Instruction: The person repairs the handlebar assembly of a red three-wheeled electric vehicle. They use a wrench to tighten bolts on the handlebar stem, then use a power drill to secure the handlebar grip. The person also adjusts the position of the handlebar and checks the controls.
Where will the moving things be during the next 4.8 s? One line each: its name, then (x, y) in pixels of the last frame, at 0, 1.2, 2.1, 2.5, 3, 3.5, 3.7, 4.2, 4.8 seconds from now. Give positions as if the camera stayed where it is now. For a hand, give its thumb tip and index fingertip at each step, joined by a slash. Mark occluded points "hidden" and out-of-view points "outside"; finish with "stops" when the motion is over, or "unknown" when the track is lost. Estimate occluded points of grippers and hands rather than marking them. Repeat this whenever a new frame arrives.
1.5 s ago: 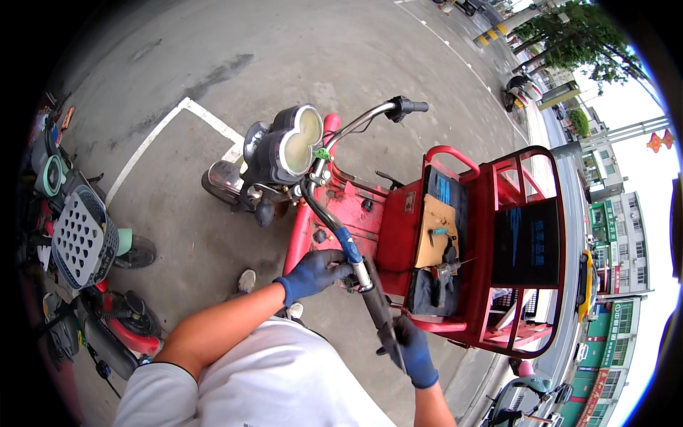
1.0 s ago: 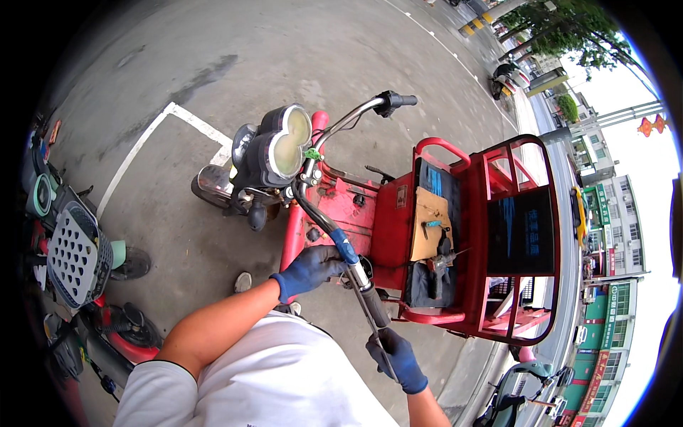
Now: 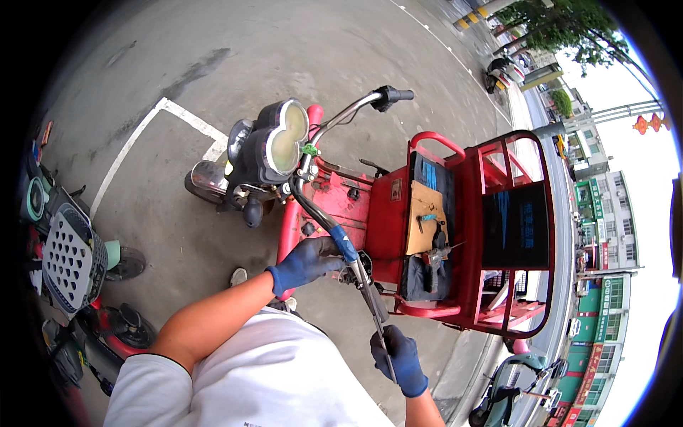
right hand: (376, 341)/(377, 339) (372, 326)/(378, 328) (378, 331)/(378, 332) (384, 339)/(384, 336) (383, 331)/(380, 329) (378, 330)/(387, 334) (376, 335)/(379, 342) (379, 322)/(384, 323) (375, 327)/(381, 326)

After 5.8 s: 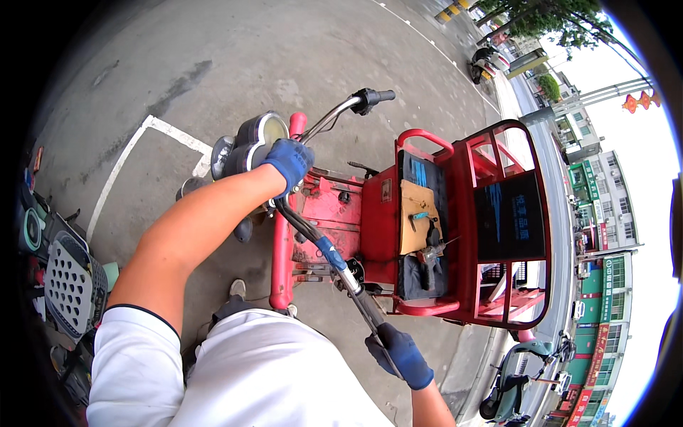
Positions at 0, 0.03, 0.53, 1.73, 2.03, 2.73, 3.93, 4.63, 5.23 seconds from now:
large metal scissors: (374, 330) (374, 330) (374, 320) (383, 321) (378, 322) (374, 323) (379, 323) (366, 325) (382, 318)
left hand: (297, 168)/(296, 163) (297, 167)/(297, 163) (311, 255)/(310, 254) (332, 270)/(340, 257) (331, 263)/(339, 258) (320, 242)/(332, 246) stops
right hand: (368, 345)/(377, 337) (369, 344)/(377, 336) (373, 334)/(377, 335) (378, 340)/(384, 346) (372, 338)/(376, 341) (369, 335)/(372, 339) (373, 342)/(376, 349) (357, 340)/(360, 348) (379, 327)/(390, 330)

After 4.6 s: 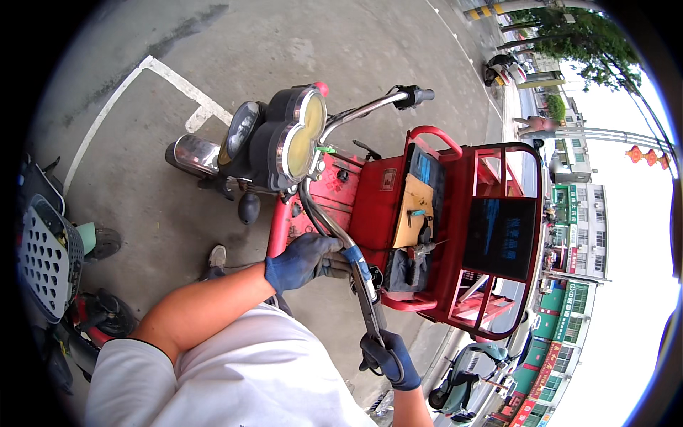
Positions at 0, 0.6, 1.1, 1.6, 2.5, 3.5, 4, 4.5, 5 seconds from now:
large metal scissors: (374, 328) (393, 324) (401, 324) (403, 318) (376, 317) (428, 303) (370, 295) (359, 287) (355, 285)
black switch housing with blue tape: (363, 272) (363, 271) (359, 273) (360, 272) (361, 269) (361, 271) (340, 266) (341, 264) (336, 271)
left hand: (340, 241)/(354, 246) (339, 242)/(355, 245) (339, 240)/(353, 246) (341, 242)/(354, 245) (331, 241)/(348, 249) (336, 250)/(346, 246) (321, 248)/(326, 233) (322, 257)/(328, 249) (319, 253)/(325, 246)
right hand: (365, 341)/(365, 348) (390, 333)/(398, 336) (396, 342)/(397, 344) (401, 337)/(401, 342) (371, 329)/(371, 337) (413, 309)/(408, 306) (362, 302)/(368, 295) (352, 299)/(357, 294) (349, 299)/(352, 293)

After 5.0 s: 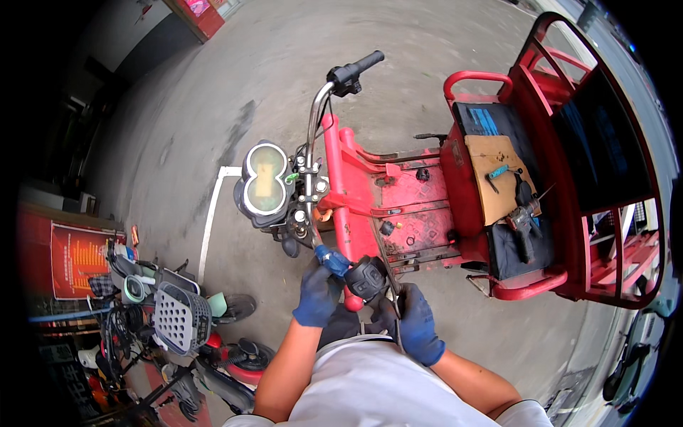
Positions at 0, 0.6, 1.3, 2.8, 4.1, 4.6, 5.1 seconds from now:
large metal scissors: (393, 286) (340, 216) (346, 219) (330, 219) (376, 222) (401, 244) (408, 210)
black switch housing with blue tape: (357, 275) (350, 278) (354, 280) (321, 275) (380, 250) (387, 262) (294, 245)
left hand: (328, 262)/(334, 254) (318, 249)/(332, 250) (313, 249)/(324, 266) (300, 225)/(313, 220) (352, 225)/(362, 218) (352, 267)/(347, 252) (304, 256)/(317, 257)
right hand: (385, 302)/(394, 296) (343, 246)/(333, 226) (334, 248)/(327, 229) (320, 240)/(335, 231) (365, 213)/(366, 216) (387, 228)/(368, 238) (396, 238)/(389, 227)

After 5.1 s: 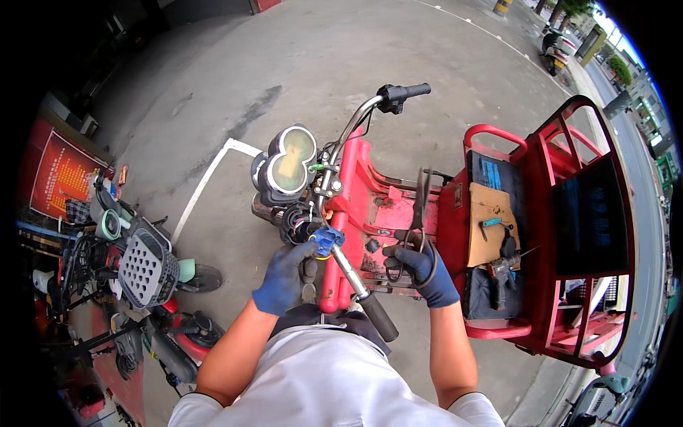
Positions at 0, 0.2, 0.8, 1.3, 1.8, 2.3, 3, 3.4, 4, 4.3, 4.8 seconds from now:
large metal scissors: (416, 230) (414, 238) (391, 295) (398, 287) (359, 267) (380, 256) (410, 307) (433, 334) (501, 283) (502, 275) (502, 275)
black switch housing with blue tape: (305, 230) (314, 218) (314, 218) (322, 219) (327, 210) (364, 271) (324, 273) (266, 283) (253, 312) (270, 312) (235, 287)
green ignition key: (317, 168) (317, 168) (317, 168) (317, 168) (317, 168) (317, 168) (317, 168) (317, 168) (317, 168) (317, 168) (334, 171)
left hand: (312, 242)/(323, 247) (310, 237)/(317, 244) (299, 249)/(297, 237) (311, 253)/(300, 241) (315, 254)/(300, 243) (306, 262)/(298, 251) (327, 269)/(324, 271) (275, 275)/(277, 279) (255, 294)/(256, 290) (272, 295)/(271, 293) (227, 243)/(248, 241)
right hand: (400, 250)/(394, 240) (396, 276)/(392, 250) (389, 321)/(381, 302) (412, 304)/(399, 305) (368, 285)/(366, 284) (385, 284)/(387, 269) (404, 316)/(411, 325) (422, 335)/(433, 344) (500, 282)/(504, 287) (471, 258)/(476, 256) (312, 164)/(316, 159)

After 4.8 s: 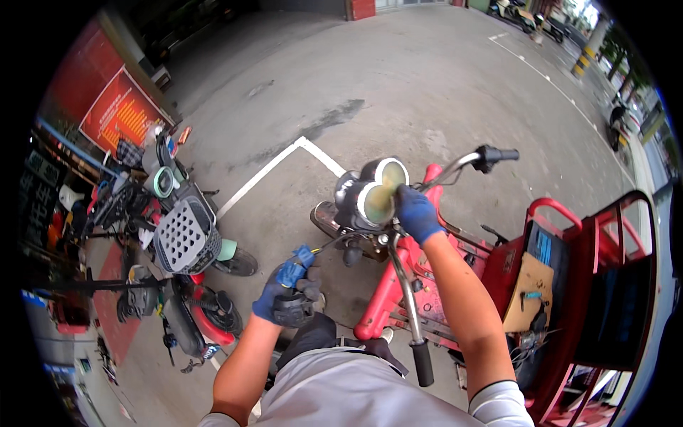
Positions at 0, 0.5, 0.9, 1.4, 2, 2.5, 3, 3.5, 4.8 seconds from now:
black switch housing with blue tape: (292, 299) (293, 266) (288, 259) (316, 229) (347, 275) (328, 265) (321, 281) (309, 268) (310, 289)
chrome handlebar with gauge cluster: (403, 221) (421, 228) (413, 227) (399, 209) stops
left hand: (297, 253)/(320, 259) (306, 231)/(323, 239) (307, 228)/(324, 239) (336, 189)/(351, 201) (362, 255)/(372, 260) (295, 268)/(349, 262) (291, 283)/(335, 284) (280, 270)/(330, 275) (282, 283)/(332, 286)
right hand: (397, 198)/(401, 195) (420, 206)/(425, 217) (428, 206)/(432, 217) (314, 241)/(342, 216) (345, 273)/(366, 258) (332, 285)/(342, 268) (328, 310)/(333, 284) (300, 280)/(331, 275) (322, 311)/(329, 285)

